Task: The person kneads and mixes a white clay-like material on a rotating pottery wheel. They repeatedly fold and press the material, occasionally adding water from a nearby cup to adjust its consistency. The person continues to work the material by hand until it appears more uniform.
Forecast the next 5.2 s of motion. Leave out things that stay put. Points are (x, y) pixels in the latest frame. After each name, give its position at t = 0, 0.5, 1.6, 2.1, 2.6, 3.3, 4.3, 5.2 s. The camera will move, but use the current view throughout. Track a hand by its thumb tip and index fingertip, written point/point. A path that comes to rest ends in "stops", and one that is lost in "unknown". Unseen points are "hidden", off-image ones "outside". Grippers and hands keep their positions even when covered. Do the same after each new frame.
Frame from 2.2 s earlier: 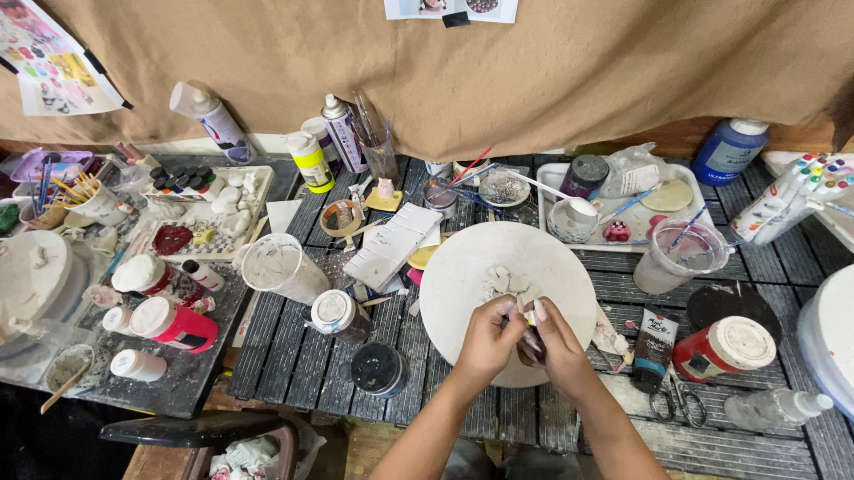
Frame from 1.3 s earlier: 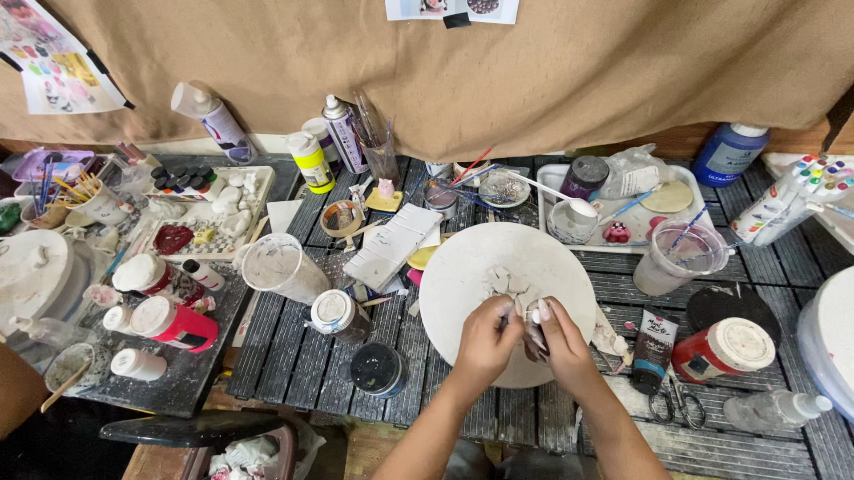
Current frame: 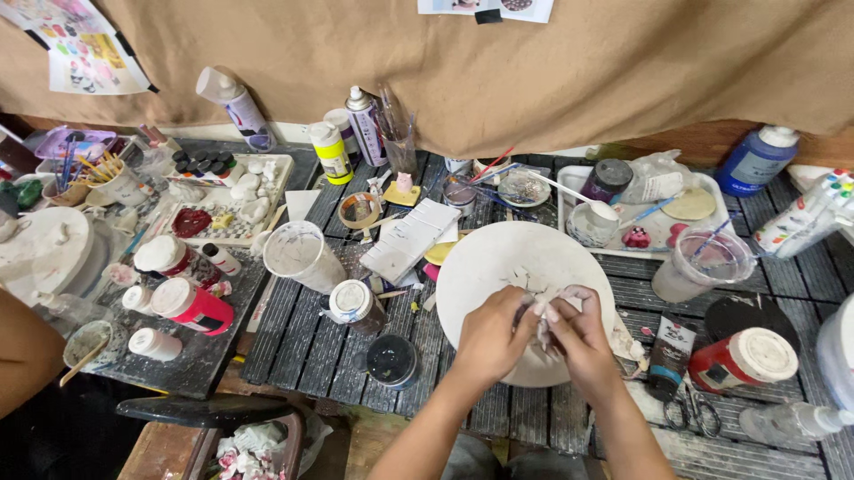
white-grey clay: (544, 313) (552, 318) (530, 306) (516, 297) (518, 297) (522, 298) (533, 308) (538, 309)
left hand: (531, 308)/(522, 306) (544, 308)/(540, 317) (504, 302)/(488, 266) (518, 316)/(502, 271) (499, 301)/(496, 265) (493, 291)/(494, 269) (536, 350)/(542, 268) (547, 331)/(545, 286)
right hand: (552, 312)/(556, 298) (558, 319)/(560, 301) (557, 332)/(556, 313) (526, 304)/(524, 275) (525, 303)/(535, 267) (549, 276)/(549, 267) (605, 297)/(646, 275) (666, 275)/(733, 233)

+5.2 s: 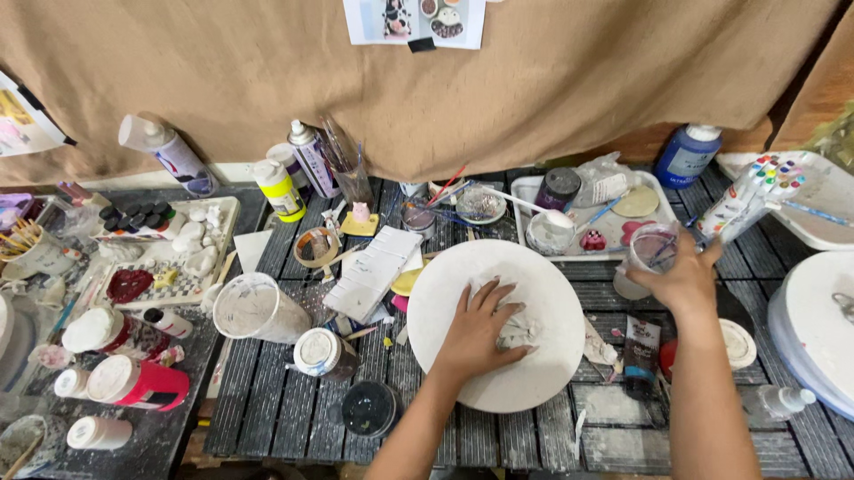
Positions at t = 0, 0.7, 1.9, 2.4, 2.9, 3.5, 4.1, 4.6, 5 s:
white-grey clay: (514, 327) (506, 321) (502, 321) (505, 321) (511, 321) (517, 317) (501, 315) stops
clear plastic water cup with blue brush: (650, 259) (571, 277) (533, 283) (529, 285) (521, 283) (614, 261) (618, 278) stops
left hand: (526, 348)/(518, 302) (509, 359)/(492, 289) (501, 357)/(481, 290) (506, 355)/(481, 288) (520, 353)/(488, 286) (526, 338)/(503, 285) (490, 360)/(470, 306) (491, 340)/(481, 305) (491, 335)/(476, 302)
right hand: (629, 275)/(682, 227) (567, 311)/(584, 239) (552, 316)/(524, 256) (552, 303)/(523, 260) (548, 300)/(519, 259) (599, 277)/(641, 221) (588, 294)/(654, 247) (506, 341)/(517, 293) (514, 342)/(526, 302)

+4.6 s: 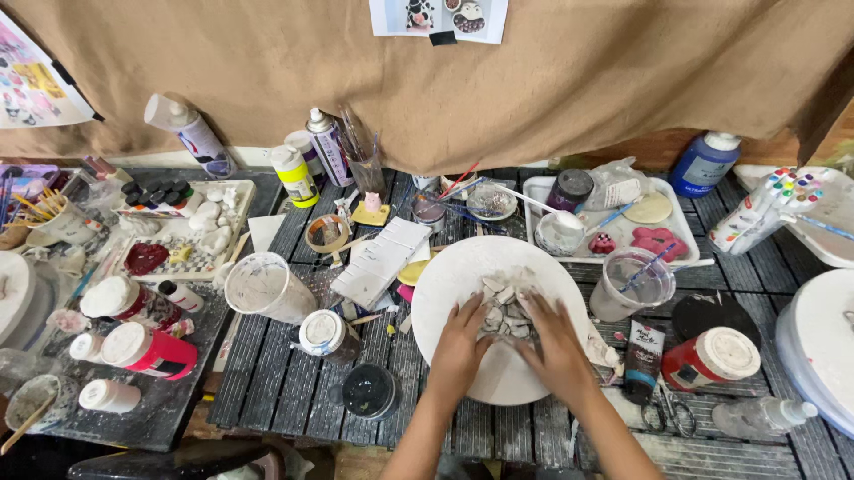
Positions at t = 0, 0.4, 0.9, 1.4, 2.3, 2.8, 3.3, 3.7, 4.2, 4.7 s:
white-grey clay: (506, 307) (506, 310) (511, 311) (522, 303) (494, 307) (495, 297) (488, 312) (481, 305) (478, 315) (498, 297)
left hand: (495, 337)/(487, 303) (495, 332)/(482, 299) (522, 363)/(493, 279) (524, 335)/(502, 272) (459, 279)/(468, 257) (490, 286)/(486, 260) (447, 281)/(462, 257) (456, 279)/(456, 252) (441, 280)/(457, 256) (478, 286)/(496, 266)
right hand: (510, 339)/(524, 293) (517, 341)/(532, 303) (527, 308)/(532, 267) (536, 326)/(548, 283) (494, 314)/(488, 280) (500, 294)/(504, 269) (483, 311)/(479, 294) (478, 313)/(475, 280) (476, 325)/(467, 291) (506, 296)/(501, 276)

